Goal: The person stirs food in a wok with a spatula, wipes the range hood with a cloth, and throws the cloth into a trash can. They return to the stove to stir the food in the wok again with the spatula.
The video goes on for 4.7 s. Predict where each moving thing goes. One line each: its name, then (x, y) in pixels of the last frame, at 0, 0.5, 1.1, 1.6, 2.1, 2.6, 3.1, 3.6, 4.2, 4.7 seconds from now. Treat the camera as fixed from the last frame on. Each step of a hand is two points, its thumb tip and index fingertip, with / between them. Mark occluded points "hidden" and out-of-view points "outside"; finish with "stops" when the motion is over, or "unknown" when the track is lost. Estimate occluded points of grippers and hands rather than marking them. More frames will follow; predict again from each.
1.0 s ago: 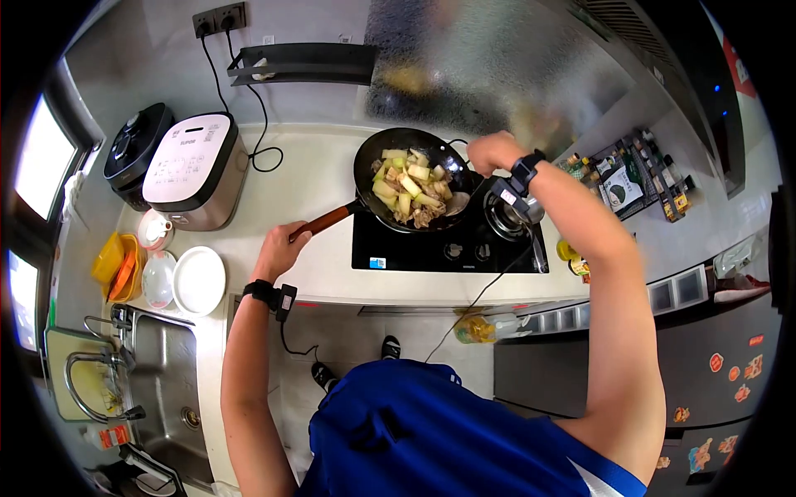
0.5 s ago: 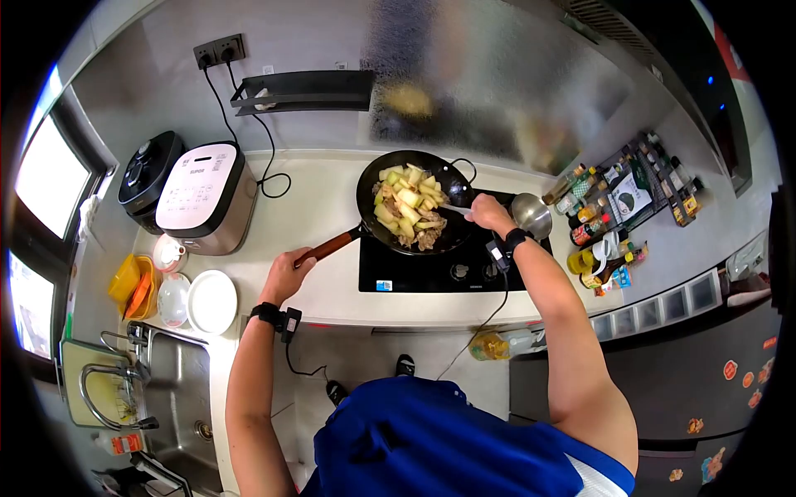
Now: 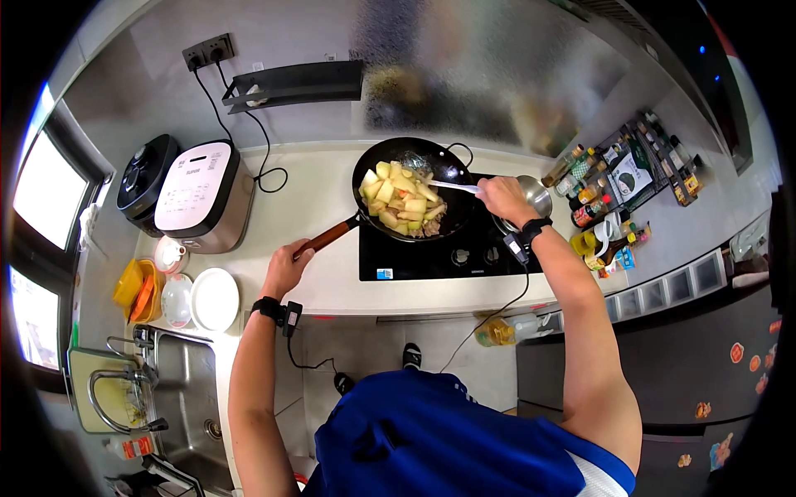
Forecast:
metal spatula: (450, 186) (456, 195) (441, 198) (455, 184) (439, 168) (460, 171) (464, 189) (452, 219) (354, 223) (344, 239)
left hand: (311, 251)/(308, 242) (311, 251)/(307, 242) (311, 251)/(310, 245) (311, 251)/(308, 244) (313, 255)/(311, 247) (312, 255)/(309, 246) (312, 254)/(308, 245) (301, 273)/(273, 245) (260, 337)/(235, 310) (245, 359)/(223, 336)
right hand: (480, 195)/(486, 191) (512, 210)/(513, 206) (471, 211)/(475, 214) (473, 199)/(475, 200) (448, 179)/(447, 178) (492, 200)/(480, 187) (500, 214)/(482, 199) (480, 248)/(469, 229) (324, 249)/(322, 249) (321, 260)/(321, 260)

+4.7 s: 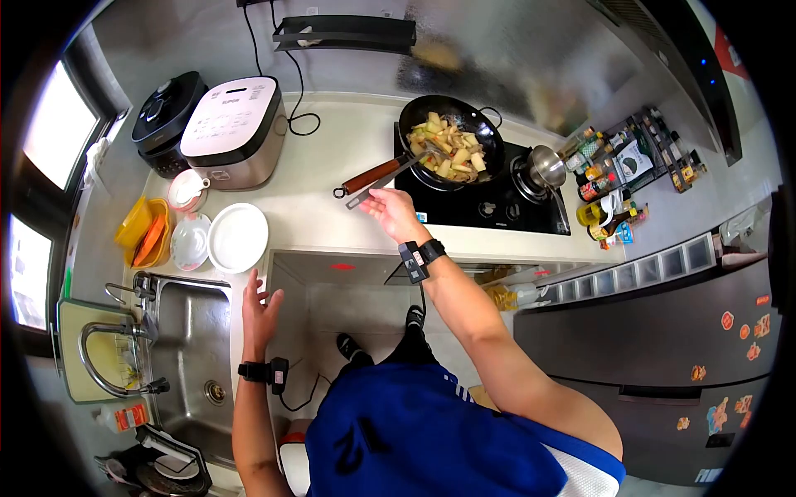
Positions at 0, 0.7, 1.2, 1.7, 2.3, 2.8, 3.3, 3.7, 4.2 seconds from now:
left hand: (279, 294)/(253, 270) (302, 303)/(278, 280) (310, 297)/(286, 275) (315, 300)/(296, 278) (449, 431)/(427, 425) (475, 443)/(447, 438) (475, 443)/(445, 436) (453, 441)/(437, 438) (386, 353)/(366, 339)
right hand: (373, 190)/(372, 191) (377, 165)/(374, 176) (375, 165)/(377, 181) (362, 249)/(370, 259) (467, 393)/(464, 386) (476, 409)/(457, 401) (477, 408)/(451, 402) (461, 402)/(461, 395) (422, 292)/(419, 299)

